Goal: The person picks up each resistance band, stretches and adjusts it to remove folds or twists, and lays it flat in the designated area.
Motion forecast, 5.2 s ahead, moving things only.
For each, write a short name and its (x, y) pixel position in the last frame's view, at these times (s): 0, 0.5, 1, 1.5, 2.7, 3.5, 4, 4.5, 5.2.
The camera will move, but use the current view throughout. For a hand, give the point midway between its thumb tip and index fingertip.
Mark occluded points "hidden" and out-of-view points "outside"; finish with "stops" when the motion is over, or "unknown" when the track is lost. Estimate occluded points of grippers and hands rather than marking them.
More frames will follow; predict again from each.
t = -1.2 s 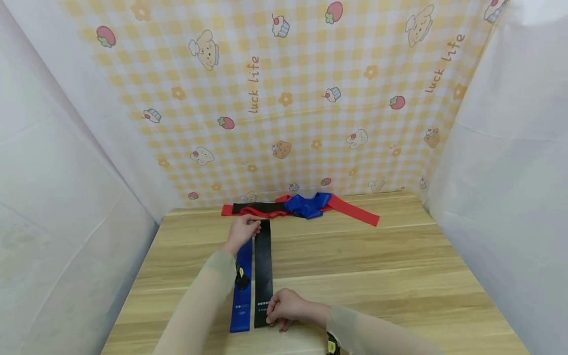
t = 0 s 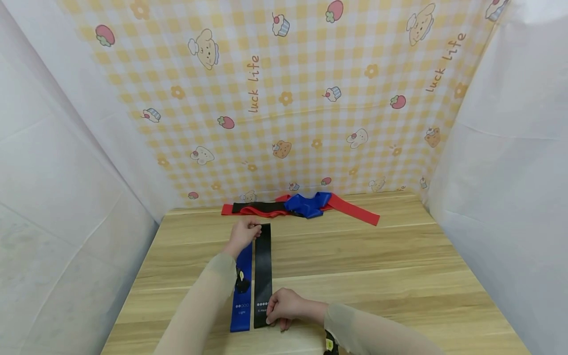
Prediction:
left hand: (256, 227) (257, 231) (258, 232) (257, 233) (258, 235) (262, 234) (274, 233) (275, 234) (274, 227)
right hand: (264, 324) (265, 324) (265, 324) (266, 325) (266, 326) (274, 285) (289, 227) (284, 220) (278, 224)

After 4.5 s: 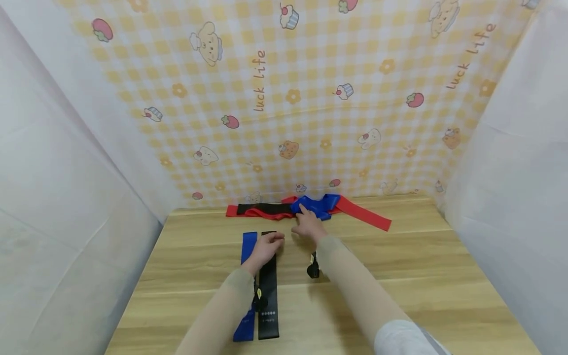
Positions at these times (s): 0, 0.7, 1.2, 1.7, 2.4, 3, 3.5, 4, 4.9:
blue resistance band: (315, 206) (315, 211) (315, 223) (316, 226) (315, 226) (306, 218) (308, 210) (315, 232) (309, 268)
left hand: (280, 238) (280, 232) (287, 235) (289, 242) (292, 236) (287, 227) (279, 225) (274, 244) (262, 273)
right hand: (291, 223) (284, 229) (283, 246) (296, 248) (305, 246) (314, 201) (329, 187) (346, 210) (345, 256)

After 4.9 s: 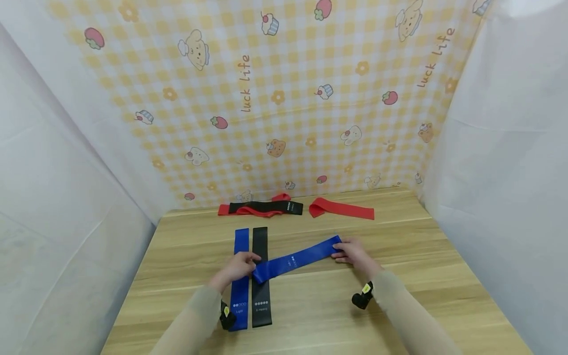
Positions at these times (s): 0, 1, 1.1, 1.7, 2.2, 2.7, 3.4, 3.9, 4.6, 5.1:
blue resistance band: (298, 259) (300, 260) (299, 259) (299, 259) (300, 259) (299, 260) (296, 261) (287, 263) (280, 267) (280, 267)
left hand: (254, 266) (268, 273) (268, 273) (268, 275) (268, 275) (267, 275) (261, 268) (242, 271) (231, 283) (229, 283)
right hand: (332, 247) (331, 246) (331, 246) (331, 246) (331, 246) (331, 245) (330, 244) (329, 245) (327, 248) (321, 252)

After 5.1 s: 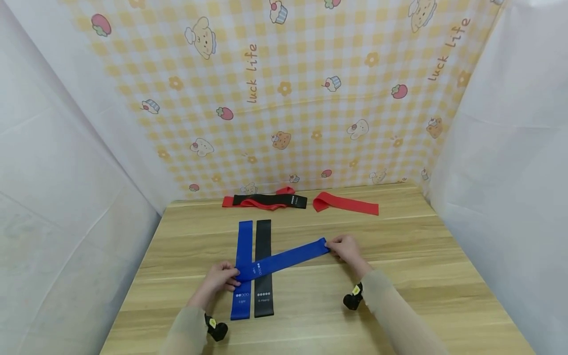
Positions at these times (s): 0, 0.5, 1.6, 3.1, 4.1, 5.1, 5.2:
left hand: (232, 275) (232, 274) (241, 271) (260, 293) (271, 304) (283, 310) (284, 311)
right hand: (325, 247) (324, 247) (326, 225) (319, 213) (307, 207) (291, 205) (290, 206)

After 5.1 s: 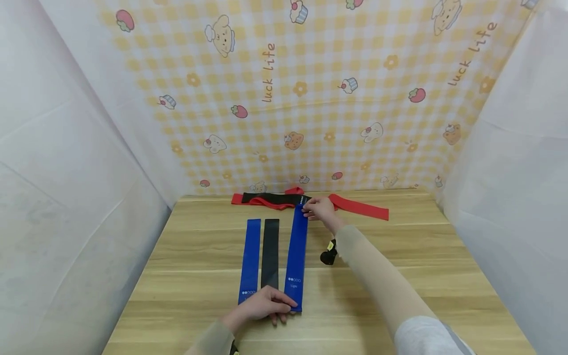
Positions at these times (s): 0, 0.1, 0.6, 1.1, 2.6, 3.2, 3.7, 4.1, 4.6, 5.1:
left hand: (290, 311) (291, 312) (294, 315) (294, 315) (292, 313) (293, 313) (293, 312) (293, 312) (295, 312) (303, 272)
right hand: (301, 206) (300, 207) (296, 209) (294, 209) (290, 214) (289, 215) (289, 219) (289, 218) (304, 213) (322, 204)

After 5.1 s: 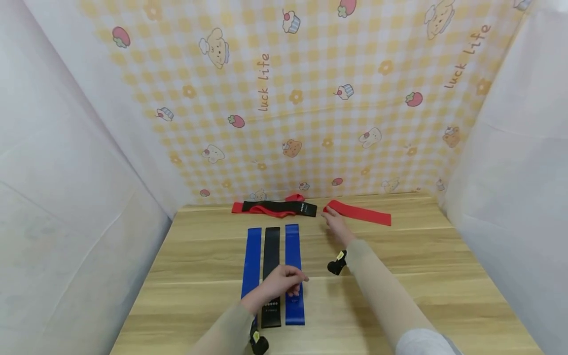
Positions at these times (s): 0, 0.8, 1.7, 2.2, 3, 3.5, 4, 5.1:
red resistance band: (354, 212) (354, 211) (354, 220) (339, 232) (326, 236) (323, 248) (317, 256) (307, 277)
left hand: (303, 281) (303, 263) (305, 263) (310, 241) (314, 244) (313, 252) (304, 261) (284, 278)
right hand: (322, 210) (327, 205) (338, 219) (328, 240) (327, 245) (329, 238) (337, 232) (337, 251)

